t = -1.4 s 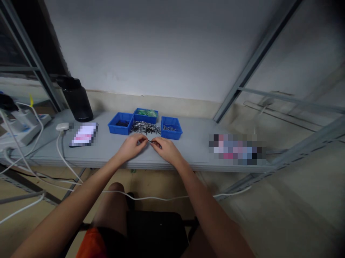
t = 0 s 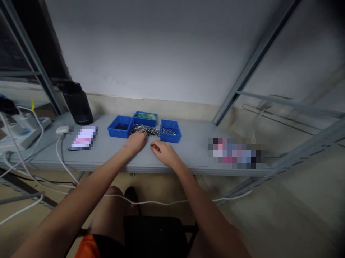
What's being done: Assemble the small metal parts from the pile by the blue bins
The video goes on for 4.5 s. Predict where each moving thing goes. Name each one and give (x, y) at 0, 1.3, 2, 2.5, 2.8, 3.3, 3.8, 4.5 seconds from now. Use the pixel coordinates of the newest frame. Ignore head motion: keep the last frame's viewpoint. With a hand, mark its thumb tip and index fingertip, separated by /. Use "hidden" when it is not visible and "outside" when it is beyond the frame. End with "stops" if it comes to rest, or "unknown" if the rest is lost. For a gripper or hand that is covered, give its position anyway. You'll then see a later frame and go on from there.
left hand: (144, 138)/(146, 139) (144, 145)/(145, 146) (149, 149)/(149, 151) (149, 147)/(149, 150) (149, 147)/(151, 148) (148, 149)/(150, 144) (143, 163)/(151, 144) (148, 148)/(149, 150)

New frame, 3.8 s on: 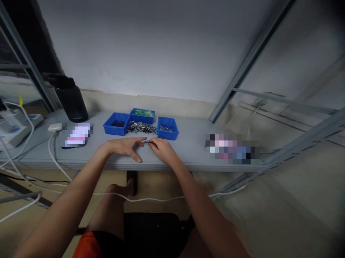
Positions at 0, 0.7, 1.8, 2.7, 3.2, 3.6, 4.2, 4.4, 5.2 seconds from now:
left hand: (140, 161)/(149, 141) (145, 145)/(146, 147) (143, 144)/(145, 145) (142, 143)/(144, 144) (143, 143)/(145, 143) (143, 144)/(145, 144) (144, 146)/(145, 146) (144, 147)/(145, 147) (142, 143)/(141, 144)
right hand: (150, 144)/(147, 145) (148, 145)/(145, 146) (148, 145)/(145, 146) (148, 145)/(145, 146) (147, 146)/(143, 146) (147, 145)/(144, 146) (148, 144)/(144, 145) (148, 143)/(145, 144) (148, 144)/(141, 139)

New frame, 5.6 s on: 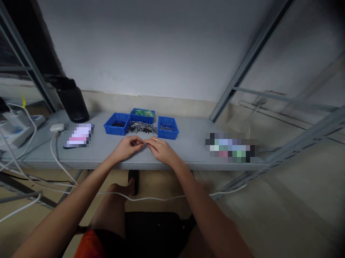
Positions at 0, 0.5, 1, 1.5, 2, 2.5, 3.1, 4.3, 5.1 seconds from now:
right hand: (149, 145)/(141, 143) (149, 145)/(142, 144) (148, 143)/(145, 142) (148, 143)/(145, 146) (148, 144)/(146, 145) (148, 143)/(146, 145) (147, 146)/(144, 147) (148, 144)/(145, 145) (149, 148)/(145, 149)

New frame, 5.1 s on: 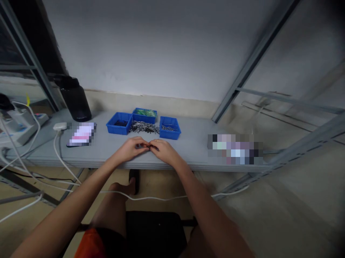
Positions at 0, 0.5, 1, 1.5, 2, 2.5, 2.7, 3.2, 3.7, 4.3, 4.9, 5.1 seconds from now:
left hand: (148, 149)/(149, 147) (143, 147)/(144, 146) (126, 122)/(125, 122) (141, 137)/(139, 139) (139, 138)/(139, 135) (139, 138)/(139, 138) (139, 138)/(139, 138) (140, 137)/(138, 138) (140, 137)/(138, 138) (139, 137)/(136, 138) (143, 142)/(145, 140) (146, 147)/(149, 146)
right hand: (150, 147)/(147, 148) (150, 144)/(146, 144) (150, 145)/(146, 141) (150, 145)/(146, 142) (150, 145)/(146, 142) (150, 145)/(146, 143) (150, 145)/(146, 143) (150, 145)/(146, 143) (150, 145)/(146, 143) (150, 145)/(147, 143) (151, 143)/(148, 138) (152, 141)/(150, 135)

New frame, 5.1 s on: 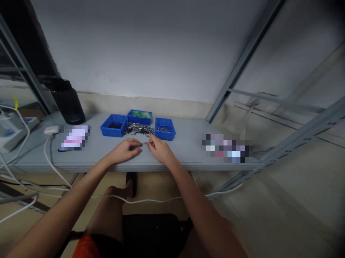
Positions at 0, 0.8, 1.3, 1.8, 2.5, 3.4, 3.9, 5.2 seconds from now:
left hand: (141, 149)/(144, 148) (140, 149)/(142, 145) (138, 148)/(139, 149) (135, 144)/(135, 146) (135, 145)/(136, 147) (135, 145)/(136, 147) (136, 144)/(136, 146) (141, 146)/(143, 147)
right hand: (148, 143)/(145, 137) (148, 143)/(145, 144) (146, 145)/(143, 146) (144, 146)/(142, 146) (145, 145)/(142, 146) (144, 146)/(141, 146) (147, 143)/(143, 144) (143, 147)/(139, 149)

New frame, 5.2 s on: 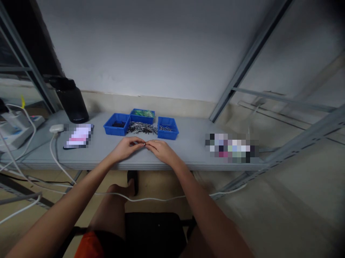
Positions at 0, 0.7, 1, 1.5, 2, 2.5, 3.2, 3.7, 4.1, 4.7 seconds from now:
right hand: (146, 146)/(142, 148) (148, 144)/(146, 146) (150, 142)/(147, 144) (150, 142)/(147, 144) (148, 144)/(145, 145) (147, 144)/(144, 145) (148, 145)/(145, 145) (151, 142)/(148, 142) (148, 144)/(147, 145) (147, 144)/(146, 145)

